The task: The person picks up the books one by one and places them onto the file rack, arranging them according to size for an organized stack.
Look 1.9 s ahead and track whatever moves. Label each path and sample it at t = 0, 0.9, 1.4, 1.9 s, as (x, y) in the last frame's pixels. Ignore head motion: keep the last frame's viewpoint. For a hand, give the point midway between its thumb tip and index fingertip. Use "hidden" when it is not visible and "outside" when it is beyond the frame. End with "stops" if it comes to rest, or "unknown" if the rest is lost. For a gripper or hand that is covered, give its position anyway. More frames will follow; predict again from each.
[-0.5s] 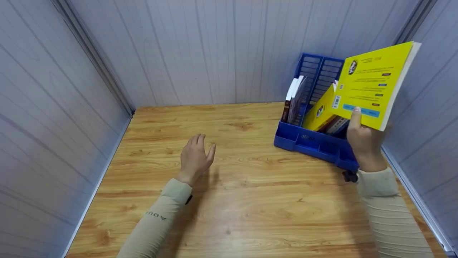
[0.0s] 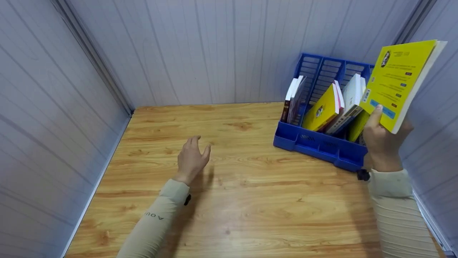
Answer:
yellow paperback book: (400, 83) (407, 92) (390, 108) (381, 109)
left hand: (203, 140) (198, 144) (198, 147) (195, 149)
right hand: (386, 94) (396, 101) (386, 111) (377, 117)

